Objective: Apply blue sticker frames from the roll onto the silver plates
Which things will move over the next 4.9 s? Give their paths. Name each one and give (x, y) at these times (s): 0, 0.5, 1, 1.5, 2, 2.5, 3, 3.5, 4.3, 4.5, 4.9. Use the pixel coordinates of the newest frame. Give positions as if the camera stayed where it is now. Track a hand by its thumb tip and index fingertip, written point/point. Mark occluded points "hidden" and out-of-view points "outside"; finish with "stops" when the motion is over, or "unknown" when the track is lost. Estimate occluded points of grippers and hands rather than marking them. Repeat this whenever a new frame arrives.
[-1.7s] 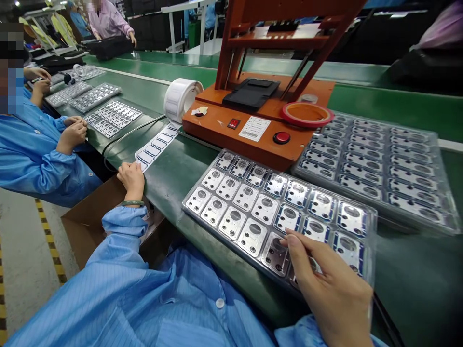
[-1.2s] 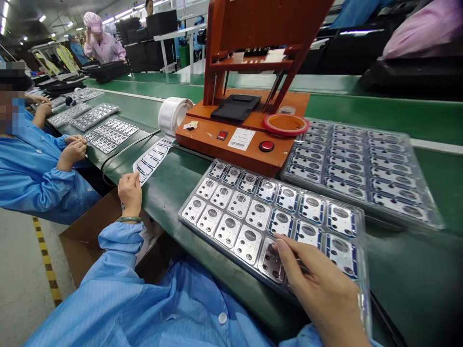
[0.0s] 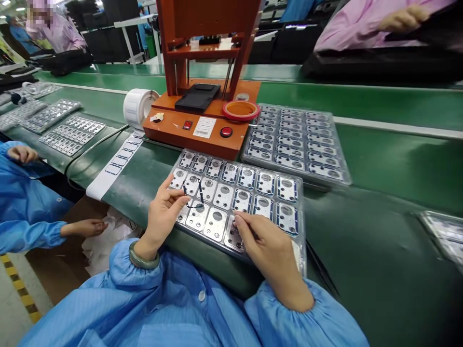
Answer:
blue sticker frame: (193, 194) (198, 196) (202, 199) (211, 199) (210, 199) (224, 195) stops
left hand: (188, 198)/(184, 192) (194, 202)/(189, 197) (196, 204)/(193, 202) (194, 201)/(199, 195) (198, 204)/(198, 205) (215, 194)/(215, 199) (214, 197)/(215, 203) stops
right hand: (237, 220)/(231, 215) (236, 218)/(231, 212) (212, 209)/(210, 209) (218, 211)/(216, 215) (217, 211)/(215, 214) (229, 200)/(228, 206) (230, 203)/(229, 210) stops

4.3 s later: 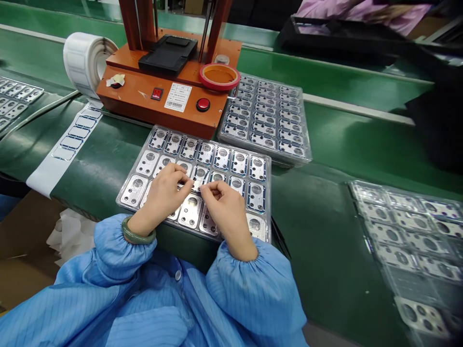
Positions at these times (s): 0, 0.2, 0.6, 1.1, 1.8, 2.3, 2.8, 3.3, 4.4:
left hand: (189, 180)/(189, 185) (188, 180)/(188, 185) (188, 181)/(189, 185) (188, 181)/(189, 183) (188, 181)/(189, 184) (188, 182)/(189, 183) (192, 181)/(195, 177) (198, 182)/(194, 176) (190, 178)/(189, 177)
right hand: (203, 187)/(203, 194) (204, 186)/(202, 194) (204, 186)/(201, 192) (206, 187)/(201, 191) (204, 188)/(203, 192) (202, 188)/(203, 195) (210, 185)/(211, 187) (207, 189)/(207, 190) (202, 192)/(200, 192)

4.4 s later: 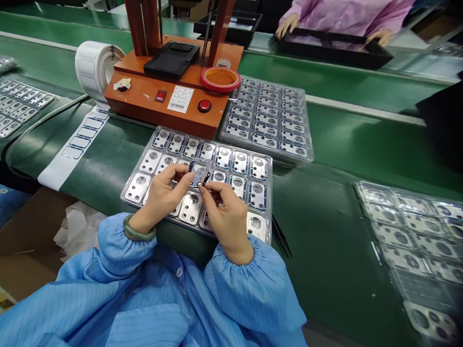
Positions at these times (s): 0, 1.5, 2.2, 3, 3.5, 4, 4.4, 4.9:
blue sticker frame: (199, 175) (186, 181) (185, 182) (185, 184) (187, 194) (191, 202) (189, 205) (187, 187)
silver plate: (199, 175) (186, 181) (185, 182) (185, 184) (187, 194) (191, 202) (189, 205) (187, 187)
left hand: (191, 175)/(190, 175) (179, 170)/(185, 173) (179, 168)/(185, 172) (180, 170)/(186, 175) (193, 182)/(191, 187) (185, 185)/(191, 188) (186, 184)/(185, 190) (178, 171)/(178, 178)
right hand: (203, 189)/(201, 189) (193, 196)/(193, 194) (193, 198)/(195, 191) (198, 192)/(196, 190) (194, 196)/(195, 209) (198, 200)/(203, 216) (196, 201)/(201, 217) (198, 198)/(198, 209)

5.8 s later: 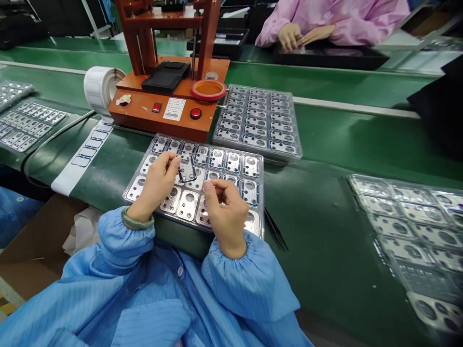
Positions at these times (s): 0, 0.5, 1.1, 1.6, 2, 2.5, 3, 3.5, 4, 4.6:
white sticker backing strip: (82, 158) (82, 158) (90, 149) (94, 146) (93, 145) (81, 144) (81, 157) stops
blue sticker frame: (186, 169) (197, 175) stops
silver plate: (186, 169) (197, 175) stops
blue sticker frame: (81, 161) (81, 161) (81, 161) (82, 154) (80, 153) (81, 150) (143, 175) (171, 193) (176, 191) (173, 185)
left hand: (180, 160)/(181, 165) (176, 170)/(177, 168) (83, 164)/(71, 168) (85, 165)/(86, 166) (81, 162)/(76, 157) (84, 159)/(84, 158) (142, 181)/(139, 172) (165, 197)/(164, 183) (163, 194)/(165, 182) (164, 190)/(165, 190)
right hand: (205, 185)/(204, 186) (200, 189)/(198, 194) (187, 193)/(189, 196) (187, 194)/(188, 196) (186, 194)/(187, 198) (187, 195)/(186, 199) (185, 196)/(184, 196) (182, 200)/(181, 200) (186, 198)/(185, 203) (182, 193)/(183, 196)

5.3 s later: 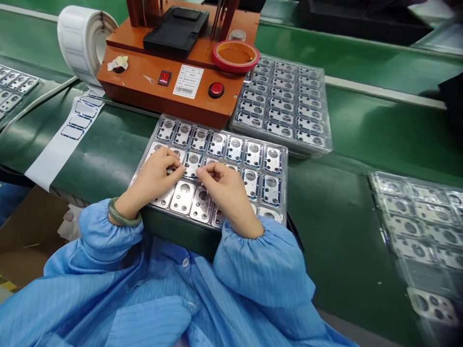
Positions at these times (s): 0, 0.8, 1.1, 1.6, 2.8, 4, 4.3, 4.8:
blue sticker frame: (192, 166) (192, 165) (192, 165) (192, 164) (192, 165) (192, 166) (191, 166) (200, 156)
silver plate: (192, 165) (192, 165) (192, 165) (192, 165) (192, 165) (192, 165) (191, 166) (199, 155)

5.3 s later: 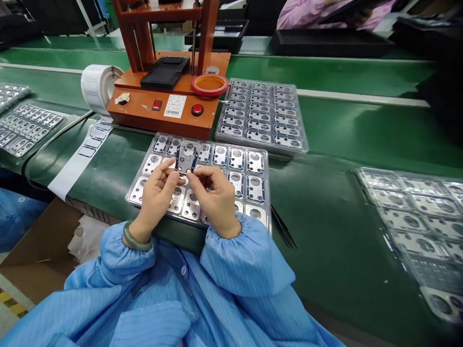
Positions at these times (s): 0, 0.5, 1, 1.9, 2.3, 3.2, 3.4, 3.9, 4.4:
blue sticker frame: (186, 160) (180, 167) (183, 170) (185, 168) (188, 168) (190, 184) (187, 195) (184, 201) (179, 201)
silver plate: (186, 160) (180, 167) (183, 170) (185, 168) (188, 168) (190, 184) (187, 195) (184, 201) (179, 201)
left hand: (177, 174)/(174, 160) (180, 173)/(176, 173) (184, 176)/(178, 177) (185, 176)/(179, 178) (186, 178)/(179, 180) (183, 182)/(179, 194) (180, 182)/(181, 193) (175, 182)/(179, 194) (176, 184)/(175, 194)
right hand: (190, 175)/(191, 176) (189, 178)/(188, 178) (192, 178)/(192, 179) (208, 168)/(199, 171) (191, 174)/(192, 182) (195, 172)/(191, 183) (191, 179)/(190, 191) (184, 185)/(186, 198) (179, 189)/(178, 199)

